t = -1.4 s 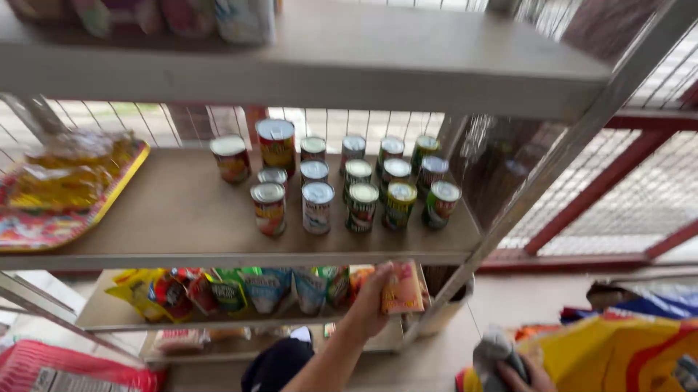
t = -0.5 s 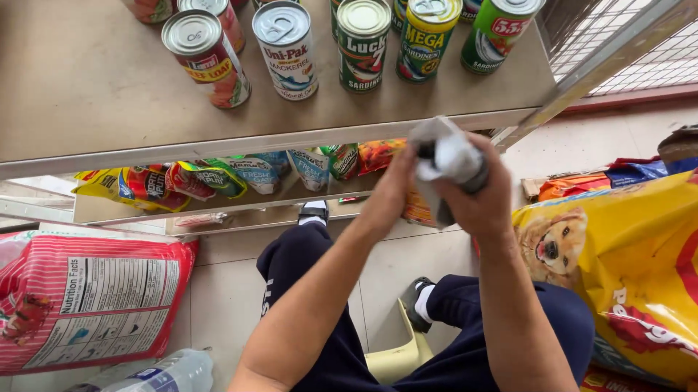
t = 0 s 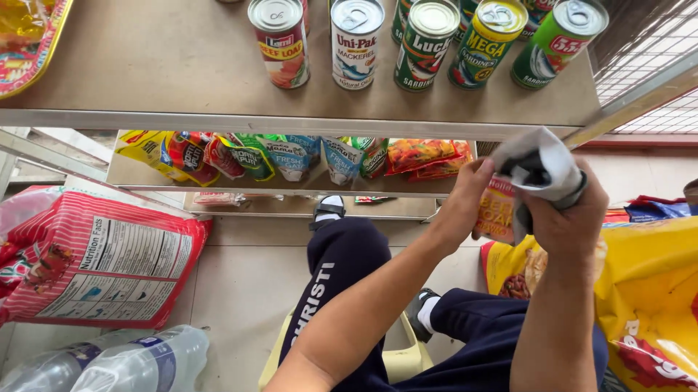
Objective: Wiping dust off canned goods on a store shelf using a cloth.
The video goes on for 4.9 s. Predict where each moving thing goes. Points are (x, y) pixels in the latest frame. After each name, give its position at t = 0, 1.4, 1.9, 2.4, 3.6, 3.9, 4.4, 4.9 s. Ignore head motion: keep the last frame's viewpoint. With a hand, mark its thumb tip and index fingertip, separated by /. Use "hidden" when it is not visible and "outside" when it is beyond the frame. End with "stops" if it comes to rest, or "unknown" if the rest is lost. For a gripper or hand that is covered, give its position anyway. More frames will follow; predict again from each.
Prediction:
orange Holiday beef loaf can: (497, 210) hidden (451, 180) (470, 173) (445, 165) (454, 159) (456, 174) (445, 165)
grey wiping cloth: (539, 174) (479, 161) (504, 170) (525, 154) (484, 169) (490, 168) (510, 160) (482, 172)
left hand: (485, 166)/(488, 162) (443, 155)/(452, 137) (449, 162)/(452, 139) (457, 158)/(467, 142) (424, 149)/(446, 130) (427, 151)/(447, 126) stops
right hand: (521, 191)/(544, 160) (458, 194)/(505, 113) (484, 183)/(530, 122) (489, 185)/(544, 118) (457, 208)/(512, 122) (467, 207)/(522, 124) (489, 190)/(524, 127) (454, 217)/(513, 118)

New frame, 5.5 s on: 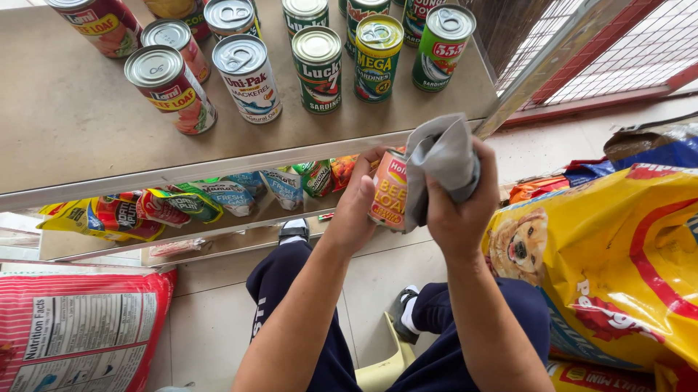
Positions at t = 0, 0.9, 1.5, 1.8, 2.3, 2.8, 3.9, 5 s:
orange Holiday beef loaf can: (393, 191) (380, 183) (394, 178) (396, 189) (378, 179) (388, 198) (385, 196) (387, 192)
grey wiping cloth: (441, 166) (426, 170) (416, 187) (460, 166) (398, 194) (438, 184) (429, 163) (436, 173)
left hand: (359, 176)/(385, 148) (362, 215)/(379, 143) (373, 180)/(402, 162) (387, 192)/(403, 159) (380, 186)/(390, 149) (372, 177)/(386, 158) (371, 170)/(395, 168) (373, 177)/(379, 143)
right hand: (427, 174)/(455, 139) (408, 185)/(436, 139) (392, 205)/(429, 137) (419, 180)/(464, 139) (385, 208)/(419, 143) (426, 176)/(449, 158) (409, 170)/(433, 140) (403, 189)/(427, 159)

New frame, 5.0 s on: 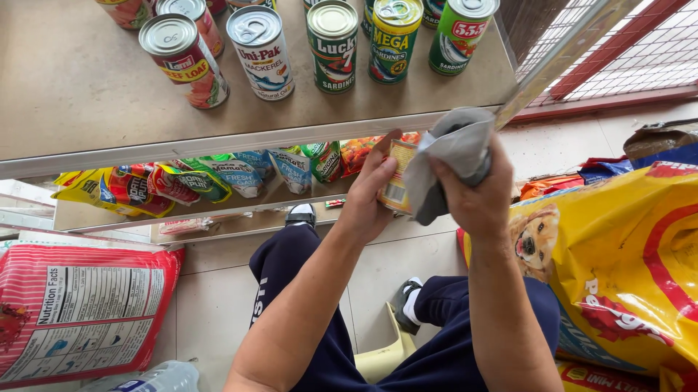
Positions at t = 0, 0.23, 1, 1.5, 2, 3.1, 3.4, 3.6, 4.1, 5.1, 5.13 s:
orange Holiday beef loaf can: (400, 177) (396, 174) (397, 186) (403, 181) (399, 159) (390, 156) (396, 155) (397, 160) (391, 167) (394, 196) (394, 196)
grey wiping cloth: (453, 158) (425, 183) (444, 171) (466, 155) (455, 155) (435, 180) (421, 181) (437, 177) (424, 181) (428, 192) (429, 192)
left hand: (387, 161)/(394, 127) (377, 152)/(400, 130) (380, 153)/(396, 128) (388, 158)/(399, 132) (369, 148)/(396, 135) (365, 156)/(393, 143) (376, 156)/(394, 145) (378, 155)/(393, 149) (381, 173)/(395, 149) (403, 210)/(404, 154) (403, 212)/(403, 155)
right hand: (418, 173)/(443, 143) (408, 194)/(430, 137) (418, 172)/(444, 137) (429, 167)/(471, 130) (423, 181)/(459, 152) (414, 173)/(443, 157) (387, 190)/(425, 140) (411, 176)/(438, 142) (399, 194)/(417, 144) (410, 217)/(419, 153) (408, 220)/(417, 155)

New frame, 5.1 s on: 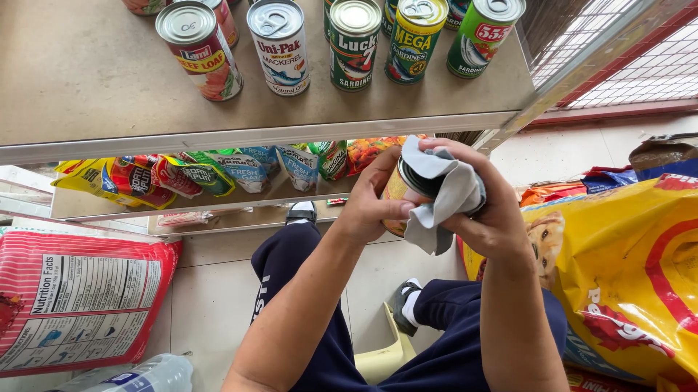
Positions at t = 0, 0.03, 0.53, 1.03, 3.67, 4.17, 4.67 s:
orange Holiday beef loaf can: (406, 196) (406, 196) (395, 196) (416, 184) (181, 17) (162, 14) (183, 1)
grey wiping cloth: (443, 194) (444, 194) (435, 204) (508, 178) hidden hidden (415, 279)
left hand: (415, 210)/(417, 155) (415, 212)/(416, 155) (414, 207)/(422, 159) (394, 182)/(416, 157) (199, 44)/outside (185, 34)/outside (195, 34)/outside
right hand: (423, 218)/(435, 154) (421, 221)/(433, 156) (416, 223)/(427, 181) (512, 169)/(514, 150) unknown

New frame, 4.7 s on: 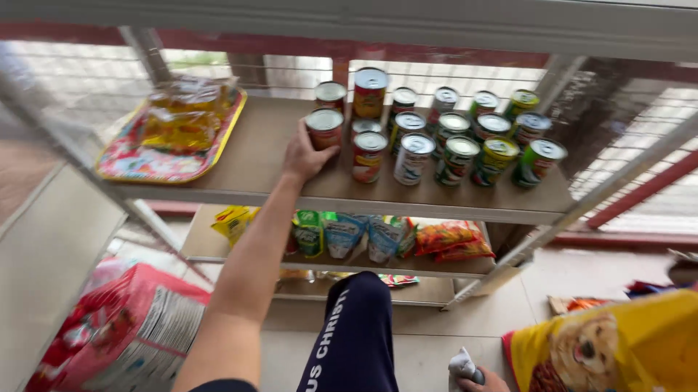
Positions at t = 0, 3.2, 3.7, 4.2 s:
orange Holiday beef loaf can: (324, 130) (340, 130) stops
grey wiping cloth: (465, 368) (486, 379) (487, 382) (504, 378)
right hand: (460, 383)/(467, 373) (483, 371)/(488, 363) (484, 370)/(490, 363) (498, 370)/(505, 355)

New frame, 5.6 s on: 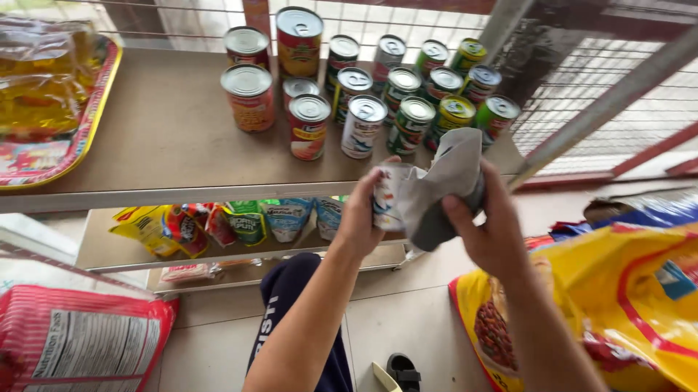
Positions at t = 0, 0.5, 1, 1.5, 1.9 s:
grey wiping cloth: (445, 187) (394, 213) (394, 210) (404, 211) (403, 221)
white Uni-Pak mackerel can: (392, 197) (376, 200) (379, 198) (383, 199) (389, 204)
left hand: (375, 170)/(395, 156) (379, 193)/(384, 174) (375, 191)/(384, 176) (382, 197)/(385, 185) (382, 192)/(392, 185)
right hand: (432, 212)/(451, 168) (383, 224)/(405, 178) (394, 209)/(415, 179) (387, 215)/(414, 172) (386, 231)/(420, 176)

